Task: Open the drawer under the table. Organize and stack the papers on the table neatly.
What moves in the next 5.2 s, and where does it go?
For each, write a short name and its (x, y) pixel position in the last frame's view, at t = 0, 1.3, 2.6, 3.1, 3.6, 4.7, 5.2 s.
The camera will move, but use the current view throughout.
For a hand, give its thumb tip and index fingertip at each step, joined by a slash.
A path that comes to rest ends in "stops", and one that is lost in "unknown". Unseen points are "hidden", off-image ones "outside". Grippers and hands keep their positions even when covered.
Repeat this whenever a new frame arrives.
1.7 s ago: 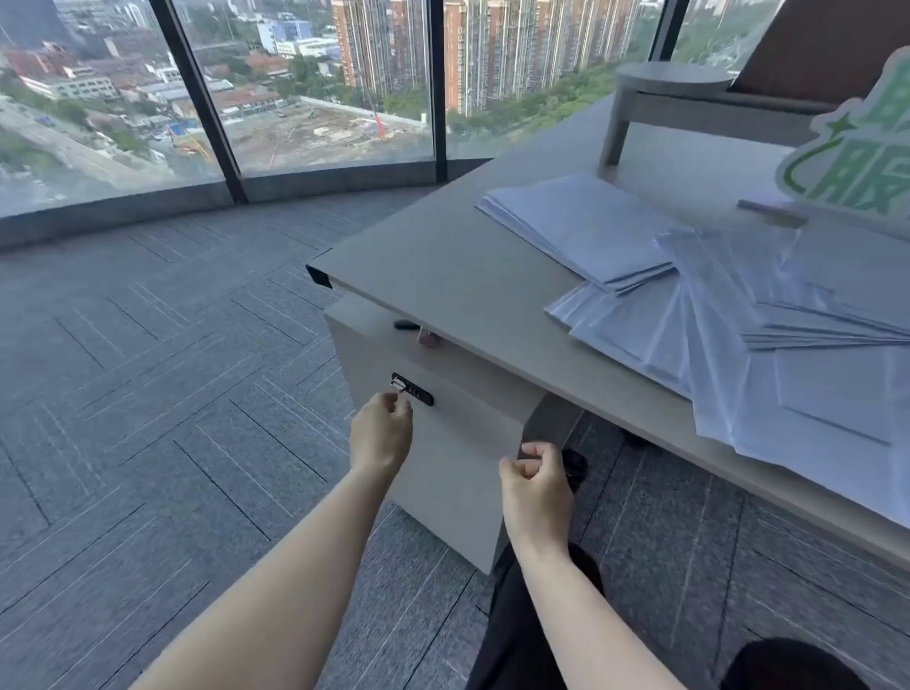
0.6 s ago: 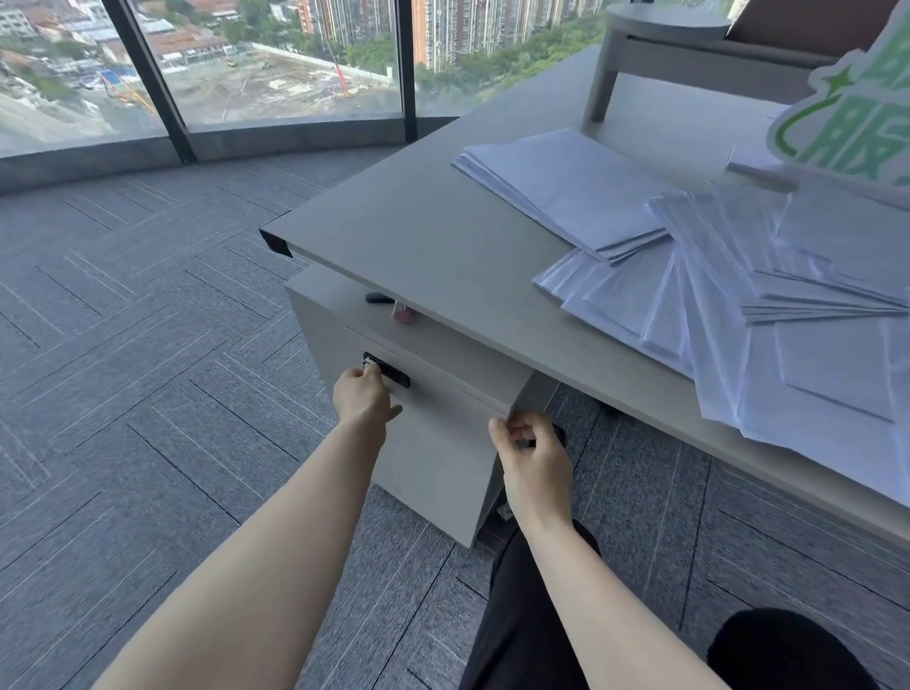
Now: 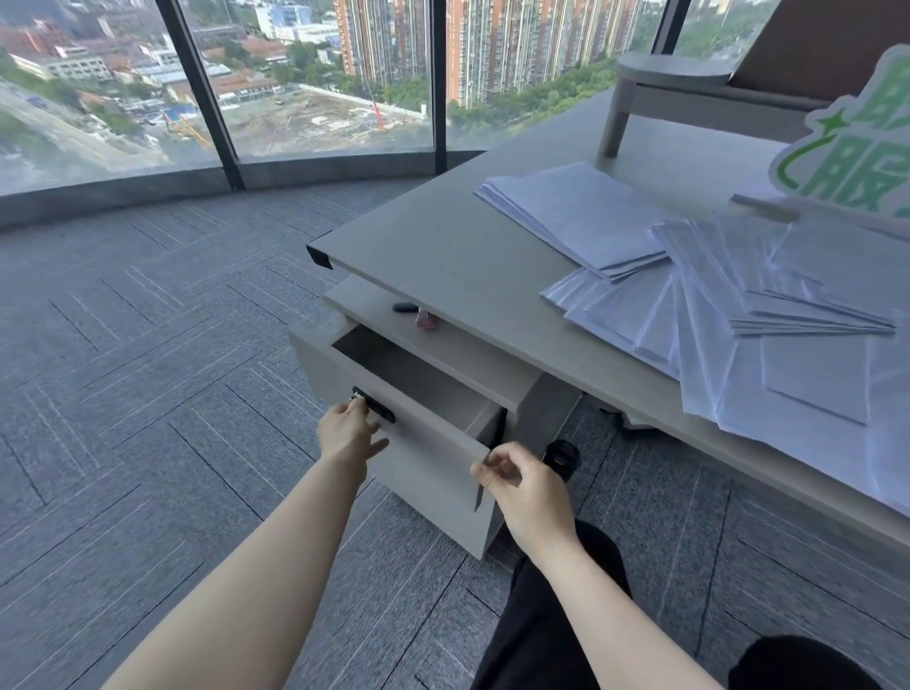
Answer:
beige cabinet drawer: (408, 397) (321, 504) (321, 562) (321, 562) (321, 562) hidden hidden
left hand: (362, 404)/(368, 407) (189, 553)/(216, 540) (184, 460)/(185, 442) (553, 314)/(551, 300) (850, 301)/(839, 286) outside outside
right hand: (470, 464)/(485, 468) (300, 689)/(339, 681) (351, 601)/(368, 599) (746, 422)/(725, 437) outside outside outside

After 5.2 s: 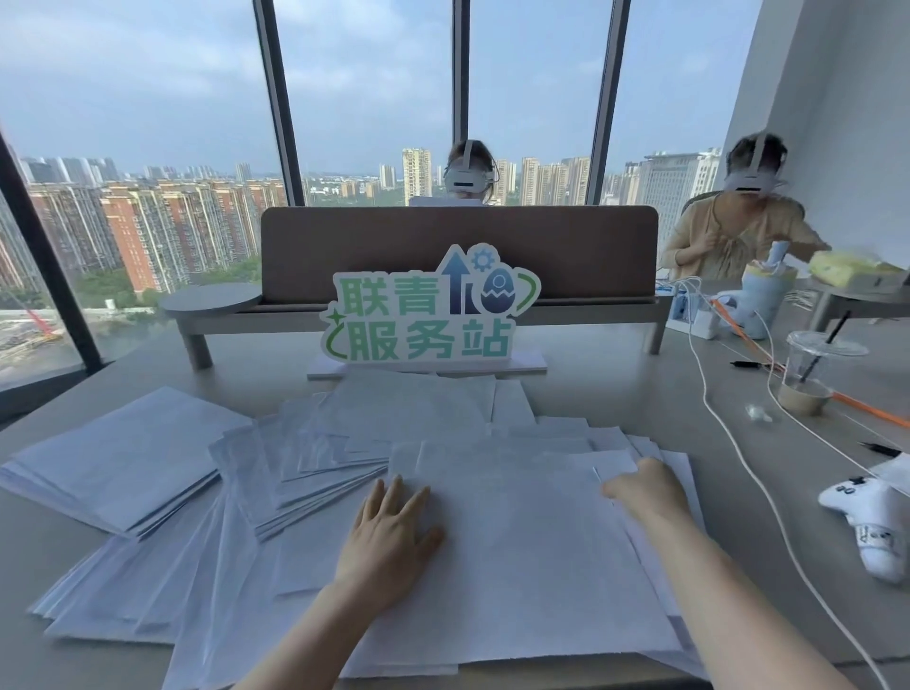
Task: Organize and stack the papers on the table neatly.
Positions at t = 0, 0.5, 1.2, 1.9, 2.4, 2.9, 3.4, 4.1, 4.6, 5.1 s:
large stack of white paper: (512, 552) (513, 552) (517, 541) (488, 473) (492, 434) (498, 422) (427, 421) (394, 458) stops
loose white paper sheets: hidden hidden hidden hidden (634, 537) (634, 537) (634, 537) (604, 529) (619, 515) (642, 464)
left hand: (440, 521)/(425, 477) (439, 519)/(423, 473) (440, 515)/(422, 473) (446, 413)/(421, 355) (424, 410)/(412, 410) (429, 427)/(428, 415) (379, 441)/(377, 429) (345, 476)/(345, 464) stops
right hand: (613, 497)/(638, 476) (602, 499)/(619, 499) (597, 488)/(602, 481) (576, 388)/(566, 376) (586, 348)/(633, 299) (558, 409)/(549, 394) (602, 475)/(630, 446) (618, 521)/(650, 505) (646, 487)/(637, 466) (648, 449)/(654, 445)

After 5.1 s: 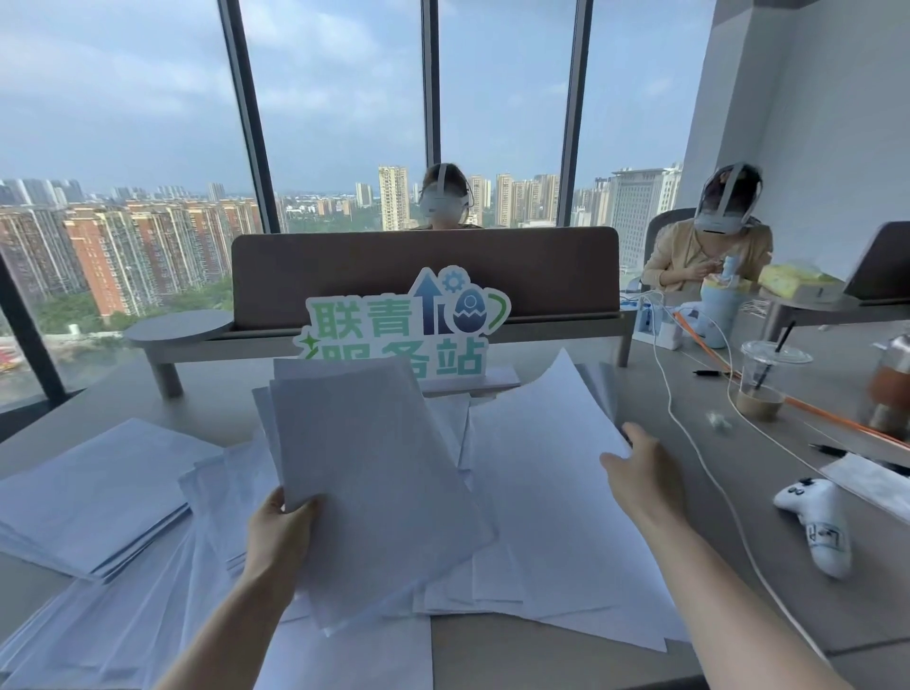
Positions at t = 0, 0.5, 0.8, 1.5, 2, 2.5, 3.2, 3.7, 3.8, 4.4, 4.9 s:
large stack of white paper: (370, 487) (345, 466) (335, 450) (458, 443) (455, 443) (435, 430) (343, 450) (337, 458) (338, 460) stops
loose white paper sheets: (562, 491) (541, 379) (528, 316) hidden hidden hidden hidden hidden hidden hidden hidden
curled white paper sheets: hidden (562, 582) (562, 582) (562, 582) (562, 582) (562, 582) (562, 582) (536, 525) (537, 523) (547, 518) (595, 468)
left hand: (321, 507)/(321, 489) (293, 492)/(292, 479) (287, 475)/(291, 463) (360, 449)/(374, 442) (352, 434)/(387, 441) (399, 466)/(394, 467) (313, 480)/(312, 483) (311, 486)/(308, 490) stops
right hand: (613, 461)/(618, 457) (604, 389)/(609, 391) (596, 351)/(603, 358) (532, 406)/(533, 404) (531, 419)/(526, 416) (496, 428)/(497, 410) (544, 516)/(604, 475) (552, 522)/(609, 479) (555, 521)/(610, 482) (593, 505)/(597, 499) (616, 450)/(623, 436)

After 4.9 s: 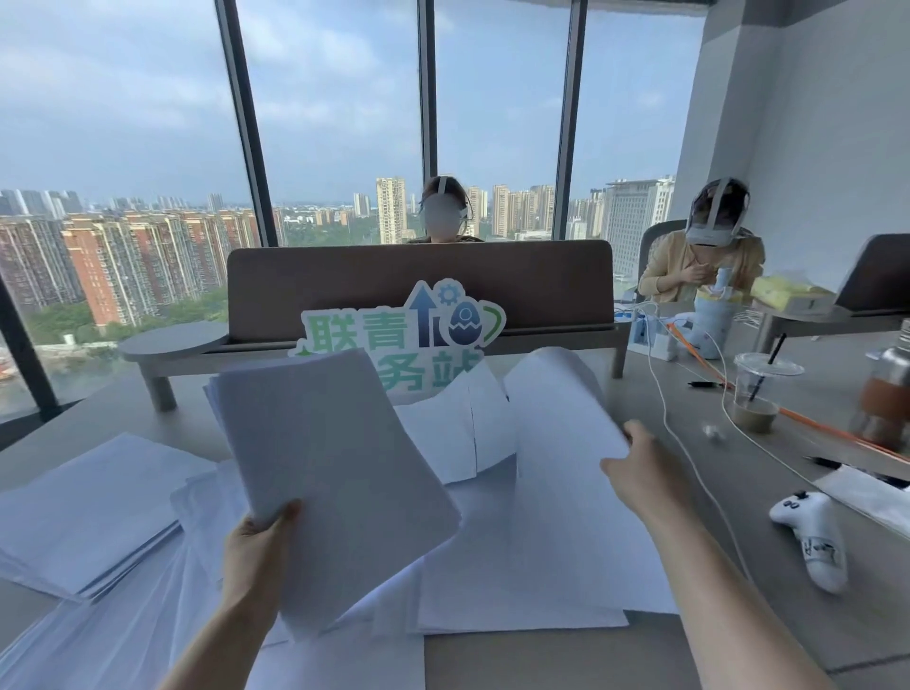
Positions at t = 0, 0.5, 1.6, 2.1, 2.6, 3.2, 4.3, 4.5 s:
large stack of white paper: (334, 481) (352, 469) (429, 479) (426, 433) (419, 452) (312, 458) (304, 464) (306, 468)
curled white paper sheets: (583, 491) (589, 432) (428, 484) hidden hidden hidden hidden hidden
curled white paper sheets: (491, 569) (491, 569) (491, 569) (491, 569) (491, 569) (491, 569) (473, 547) (505, 527)
left hand: (300, 504)/(303, 506) (316, 490)/(320, 492) (371, 472)/(381, 470) (388, 477)/(378, 469) (377, 496)/(380, 501) (293, 503)/(290, 499) stops
right hand: (611, 464)/(618, 450) (602, 419)/(602, 403) (488, 472)/(514, 410) (479, 439)/(536, 375) (478, 463)/(470, 465) (494, 545)/(551, 506) (556, 516)/(557, 502) (589, 499)/(581, 483)

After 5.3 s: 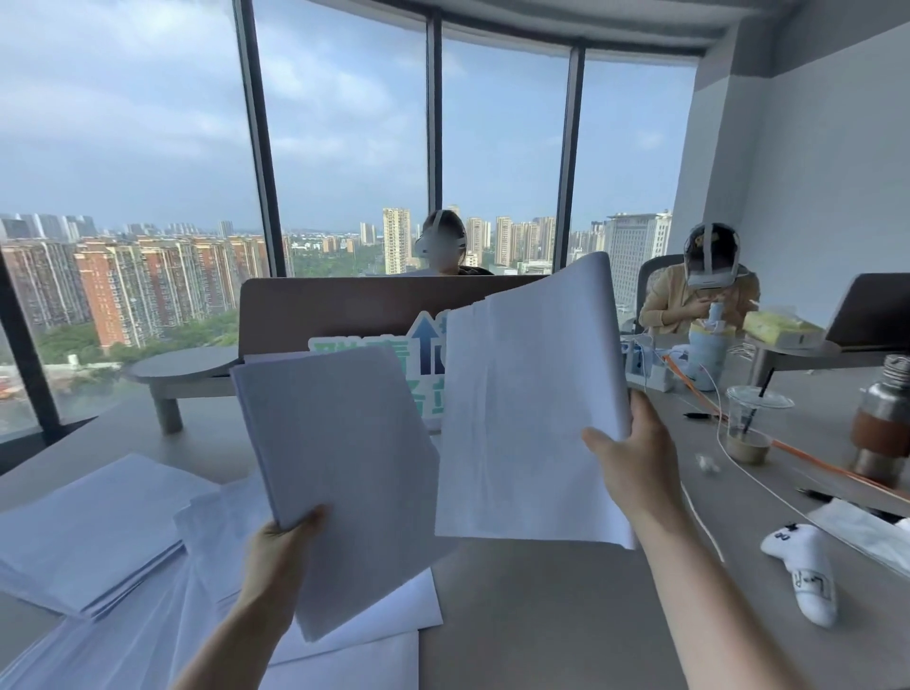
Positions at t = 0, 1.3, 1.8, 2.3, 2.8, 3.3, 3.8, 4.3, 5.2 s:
large stack of white paper: (346, 481) (419, 480) (438, 486) (464, 490) (557, 573) (569, 593) (569, 595) (555, 551) (555, 551)
curled white paper sheets: (529, 415) (418, 463) hidden hidden hidden hidden hidden hidden hidden
left hand: (339, 509)/(331, 515) (389, 519)/(380, 501) (407, 530)/(395, 527) (423, 515)/(420, 511) (498, 589)/(501, 567) (515, 598)/(507, 578) (516, 602)/(482, 564) (403, 540)/(403, 525) (333, 520)/(313, 498)
right hand: (591, 434)/(597, 400) (488, 494)/(509, 468) (507, 504)/(510, 504) (528, 497)/(523, 493) (630, 565)/(638, 560) (643, 584)/(638, 580) (643, 583)/(646, 562) (454, 528)/(453, 508) (391, 512)/(407, 492)

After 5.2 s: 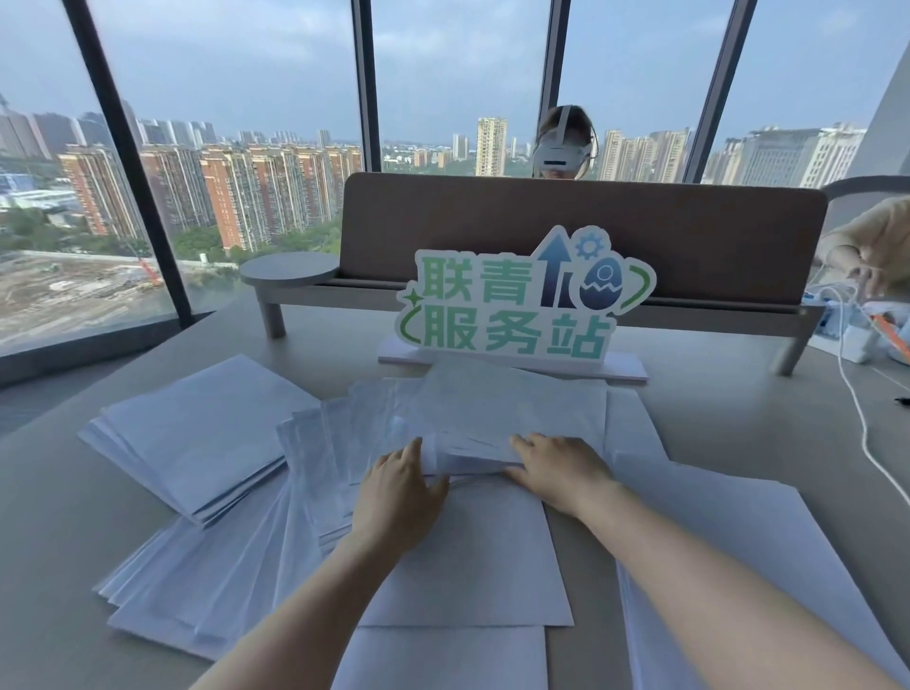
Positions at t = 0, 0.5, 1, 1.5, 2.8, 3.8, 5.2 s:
small stack of white paper: (498, 413) (495, 405) (394, 403) (378, 422) (483, 387) (258, 474) (214, 496)
thin bundle of white paper: hidden hidden hidden hidden hidden (458, 423) (389, 376)
left hand: (441, 466)/(418, 435) (423, 461)/(408, 440) (465, 424)/(432, 415) (385, 474)/(388, 463) (436, 423)/(427, 412) (225, 494)/(227, 501) (180, 519)/(189, 512)
right hand: (502, 465)/(520, 443) (547, 454)/(531, 459) (480, 445)/(476, 445) (396, 490)/(388, 465) (542, 409)/(552, 385) (437, 487)/(430, 446) (455, 404)/(449, 412)

